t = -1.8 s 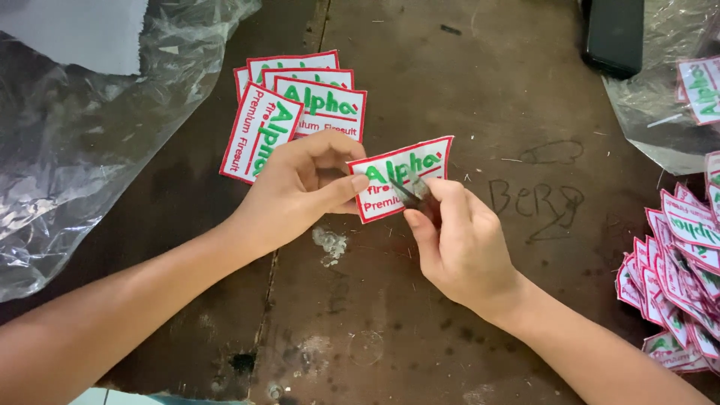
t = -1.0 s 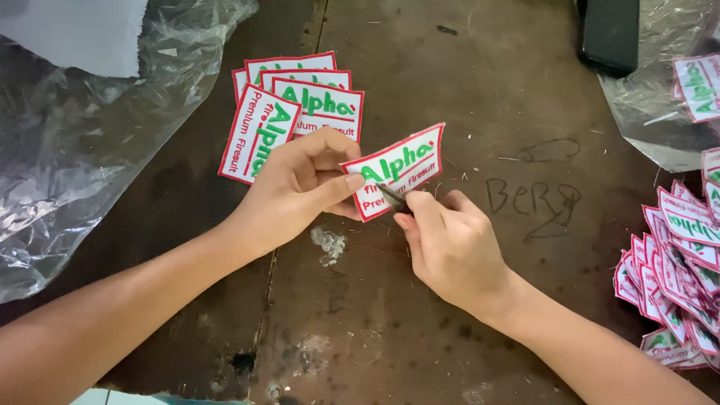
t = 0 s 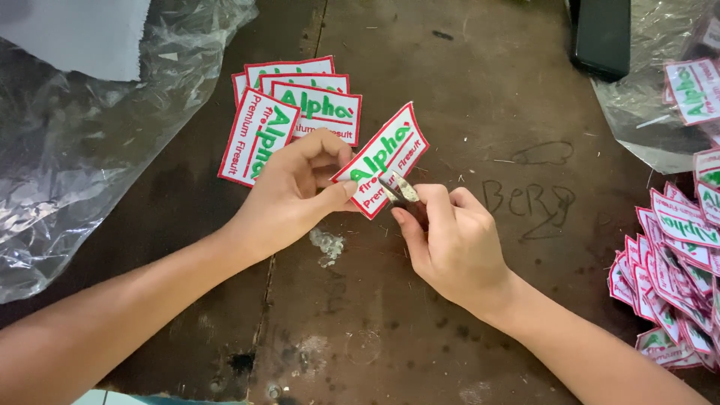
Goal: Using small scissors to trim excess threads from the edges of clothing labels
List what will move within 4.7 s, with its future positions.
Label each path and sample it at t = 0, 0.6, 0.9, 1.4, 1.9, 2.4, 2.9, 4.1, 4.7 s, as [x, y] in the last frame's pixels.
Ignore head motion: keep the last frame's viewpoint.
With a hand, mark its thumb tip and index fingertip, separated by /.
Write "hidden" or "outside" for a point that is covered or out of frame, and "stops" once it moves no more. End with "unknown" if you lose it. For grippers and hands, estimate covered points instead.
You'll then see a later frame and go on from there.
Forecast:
white Alpha label with red border: [381, 161] [390, 161] [389, 167] [393, 172] [386, 171] [397, 174] [398, 177] [390, 181] [391, 183]
left hand: [358, 188]/[355, 171] [368, 189]/[359, 166] [367, 196]/[362, 169] [367, 198]/[376, 168] [365, 196]/[373, 173] [369, 199]/[381, 179] [367, 196]/[381, 177] stops

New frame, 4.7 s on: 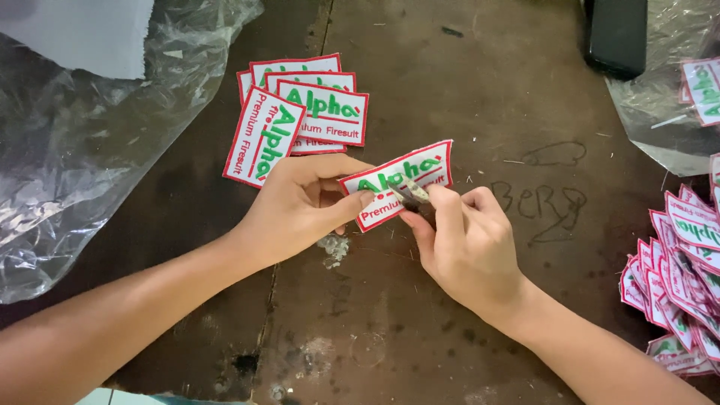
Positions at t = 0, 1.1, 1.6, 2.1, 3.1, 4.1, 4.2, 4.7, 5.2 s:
white Alpha label with red border: [398, 185] [395, 187] [377, 189] [372, 189] [376, 178] [371, 181] [372, 183] [377, 181] [378, 183]
yellow-handled thread snips: [421, 205] [414, 204] [429, 196] [418, 210] [476, 201] [427, 203] [424, 202] [498, 176] [513, 151]
left hand: [371, 198]/[384, 174] [376, 203]/[389, 178] [352, 193]/[376, 163] [365, 177]/[383, 171] [371, 192]/[377, 162] [371, 188]/[374, 158] [368, 185]/[374, 159] [357, 166]/[379, 160] [357, 165]/[377, 163]
right hand: [406, 216]/[428, 196] [412, 219]/[418, 211] [415, 206]/[434, 188] [401, 215]/[417, 193] [424, 194]/[421, 197] [407, 205]/[424, 183] [404, 210]/[422, 190] [522, 166]/[473, 167] [534, 129]/[491, 137]

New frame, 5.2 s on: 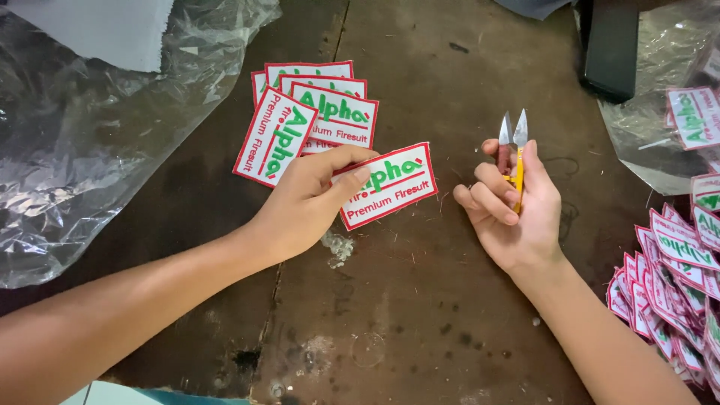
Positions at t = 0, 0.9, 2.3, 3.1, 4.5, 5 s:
white Alpha label with red border: [385, 187] [414, 193] [435, 188] [426, 194] [422, 203] [421, 203]
yellow-handled thread snips: [512, 163] [495, 200] [425, 206] [430, 207] [425, 202] [424, 202]
left hand: [366, 168]/[384, 168] [392, 223]/[409, 169] [379, 205]/[387, 174] [380, 204]/[392, 183] [378, 200]/[391, 190] [380, 201]/[391, 190]
right hand: [532, 143]/[493, 148] [451, 181]/[450, 192] [405, 226]/[434, 200] [421, 222]/[440, 201] [415, 215]/[437, 188] [412, 217]/[436, 191]

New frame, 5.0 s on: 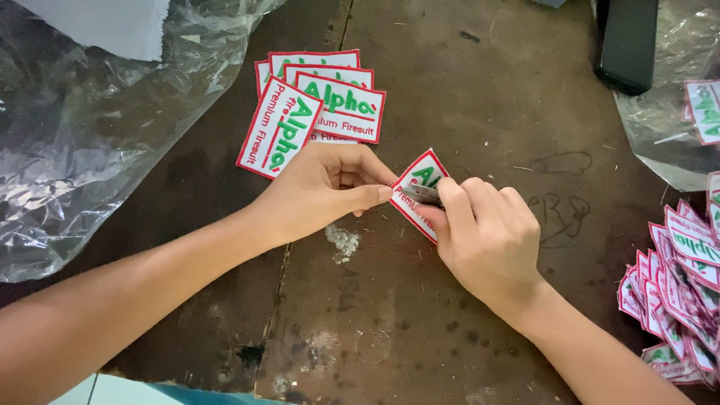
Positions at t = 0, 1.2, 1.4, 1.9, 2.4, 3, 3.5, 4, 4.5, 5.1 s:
white Alpha label with red border: [431, 197] [434, 205] [434, 209] [429, 198] [433, 199] [434, 198] [433, 199] [430, 202] [429, 206] [432, 213]
left hand: [389, 195]/[400, 184] [392, 202]/[404, 206] [393, 203]/[402, 206] [387, 197]/[399, 201] [389, 197]/[398, 201] [386, 193]/[398, 198] [383, 195]/[395, 202] [385, 196]/[393, 200] [386, 197]/[394, 205] [387, 202]/[396, 206]
right hand: [421, 211]/[445, 184] [424, 225]/[446, 193] [427, 226]/[441, 197] [414, 226]/[434, 195] [423, 224]/[443, 196] [428, 212]/[441, 201] [422, 213]/[439, 203] [426, 214]/[445, 191] [423, 211]/[445, 195] [423, 216]/[440, 200]

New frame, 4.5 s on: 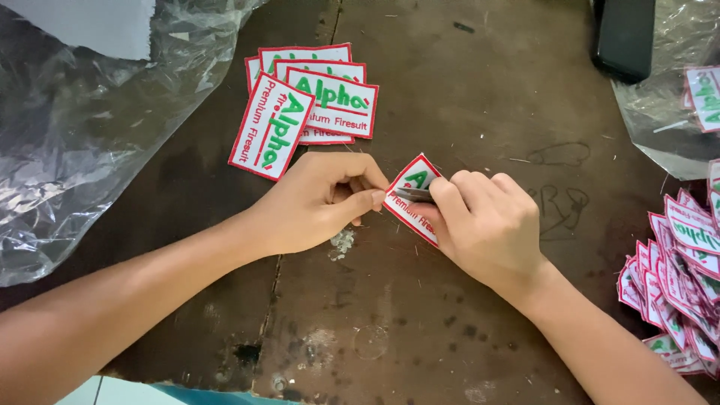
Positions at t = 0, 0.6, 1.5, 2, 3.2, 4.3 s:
white Alpha label with red border: [423, 201] [426, 208] [424, 206] [432, 190] [411, 207] [412, 174]
yellow-handled thread snips: [425, 197] [422, 200] [430, 199] [485, 181] [477, 202] [425, 204]
left hand: [379, 193]/[389, 201] [381, 198]/[391, 202] [378, 194]/[392, 199] [375, 181]/[390, 185] [370, 169]/[380, 206] [377, 173]/[396, 173]
right hand: [418, 206]/[440, 189] [419, 212]/[435, 195] [422, 218]/[435, 194] [460, 172]/[467, 157] [437, 187]/[431, 188] [413, 209]/[429, 188]

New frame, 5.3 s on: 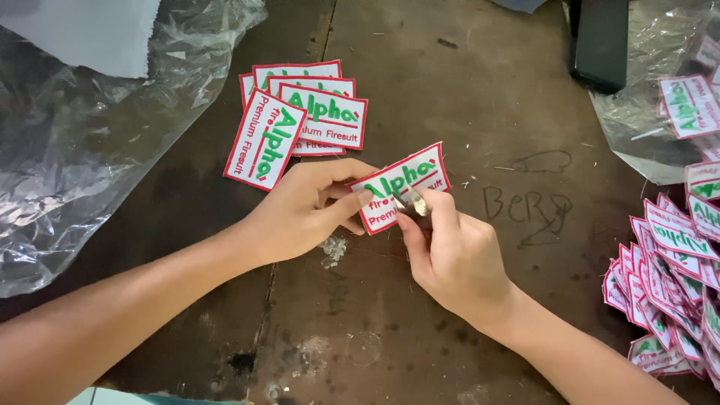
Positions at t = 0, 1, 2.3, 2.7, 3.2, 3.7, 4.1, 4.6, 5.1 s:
white Alpha label with red border: [401, 188] [396, 186] [390, 187] [385, 193] [394, 183] [393, 183] [393, 185] [389, 188] [389, 177]
yellow-handled thread snips: [417, 211] [411, 210] [402, 212] [396, 211] [407, 208] [409, 206] [406, 207] [401, 210] [408, 209]
right hand: [401, 217]/[419, 204] [402, 218]/[414, 200] [397, 222]/[407, 208] [398, 220]/[402, 215] [401, 220]/[413, 210] [402, 217]/[415, 205] [396, 217]/[411, 203] [396, 220]/[407, 209] [393, 216]/[414, 200]

